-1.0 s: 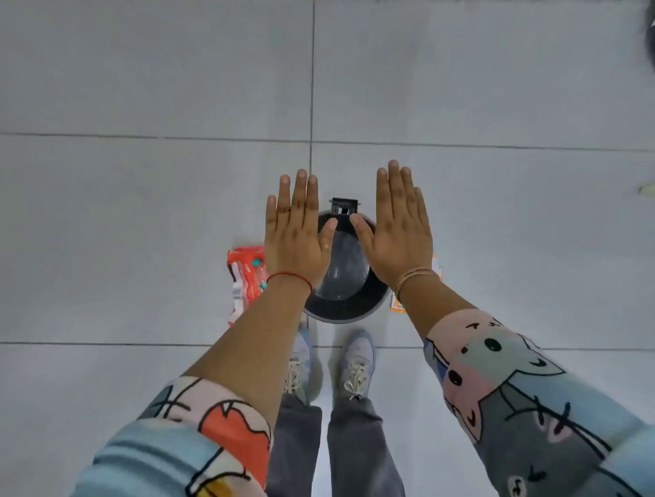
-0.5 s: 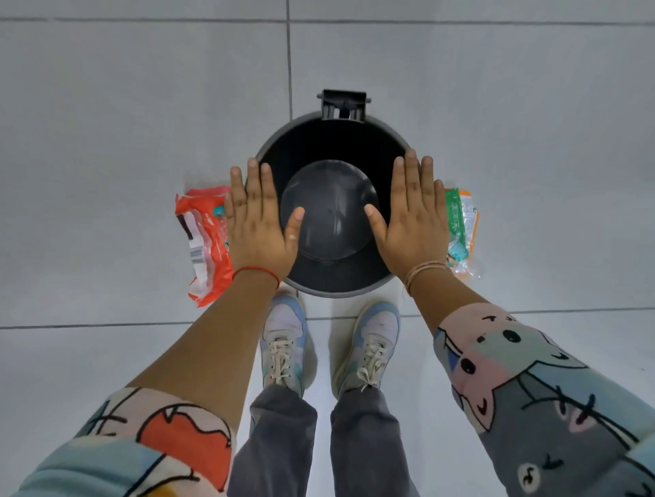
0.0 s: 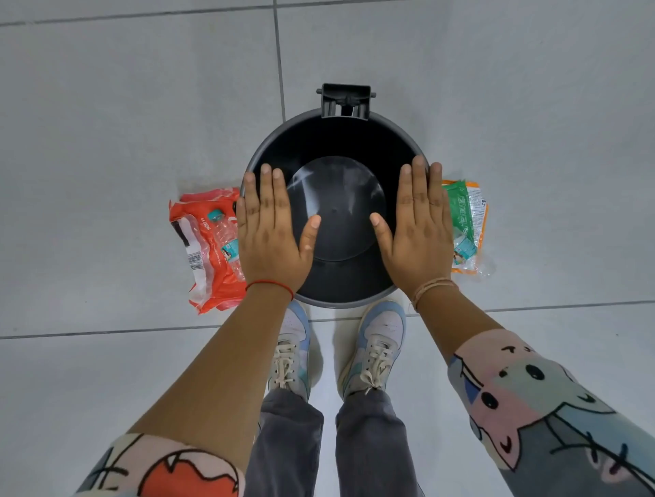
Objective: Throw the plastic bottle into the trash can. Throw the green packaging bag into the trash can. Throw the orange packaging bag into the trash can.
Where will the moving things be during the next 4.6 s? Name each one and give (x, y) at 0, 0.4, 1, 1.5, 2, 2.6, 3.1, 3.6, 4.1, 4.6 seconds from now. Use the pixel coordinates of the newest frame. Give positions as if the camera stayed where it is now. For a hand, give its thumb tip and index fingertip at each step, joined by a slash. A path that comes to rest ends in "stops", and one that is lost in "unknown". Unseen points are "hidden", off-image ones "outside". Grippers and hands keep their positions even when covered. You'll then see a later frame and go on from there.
clear plastic bottle with teal cap: (464, 248) (468, 254) (472, 260) (373, 208) (353, 224) stops
green packaging bag: (458, 210) (458, 210) (458, 210) hidden hidden (449, 230) (503, 201) (354, 203) stops
orange and silver packaging bag: (477, 219) (477, 219) (477, 219) (477, 219) (477, 219) (477, 219) (477, 219) (477, 219) (456, 235) (478, 221)
right hand: (377, 208)/(409, 165) (478, 196)/(505, 173) (442, 237)/(443, 229) (358, 164)/(387, 147) (422, 143)/(447, 106) (432, 245)/(442, 220) (490, 205)/(486, 207) (311, 214)/(337, 184) (438, 223)/(466, 210) (455, 216)/(480, 202)

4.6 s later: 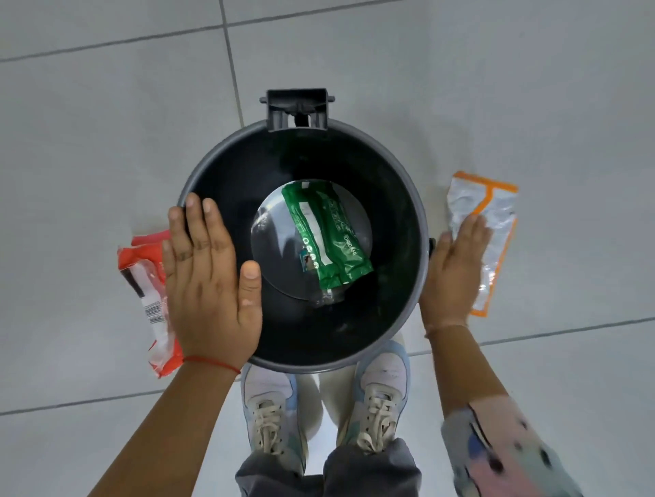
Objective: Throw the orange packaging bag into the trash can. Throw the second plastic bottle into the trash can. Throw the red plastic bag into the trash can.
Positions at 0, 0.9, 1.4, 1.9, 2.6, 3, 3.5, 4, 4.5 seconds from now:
orange and silver packaging bag: (481, 238) (310, 249) (310, 249) (310, 249) (310, 249) (310, 249) (310, 249) hidden hidden
clear plastic bottle with teal cap: (168, 291) (168, 291) (180, 284) (82, 290) (337, 235) (337, 235) (337, 235) hidden hidden
red Coca-Cola plastic bag: (152, 299) (152, 299) (152, 299) (152, 299) (152, 299) (187, 288) (236, 271) (296, 251) (293, 246)
left hand: (246, 249)/(204, 201) (253, 249)/(213, 200) (192, 278)/(151, 263) (143, 295)/(79, 271) (131, 212)/(61, 185) unknown
right hand: (451, 234)/(480, 214) (348, 196)/(393, 142) (345, 194)/(392, 143) (352, 195)/(389, 143) (359, 198)/(387, 147) (356, 199)/(390, 148) (355, 198)/(389, 147) (370, 195)/(388, 151) (344, 224)/(368, 165)

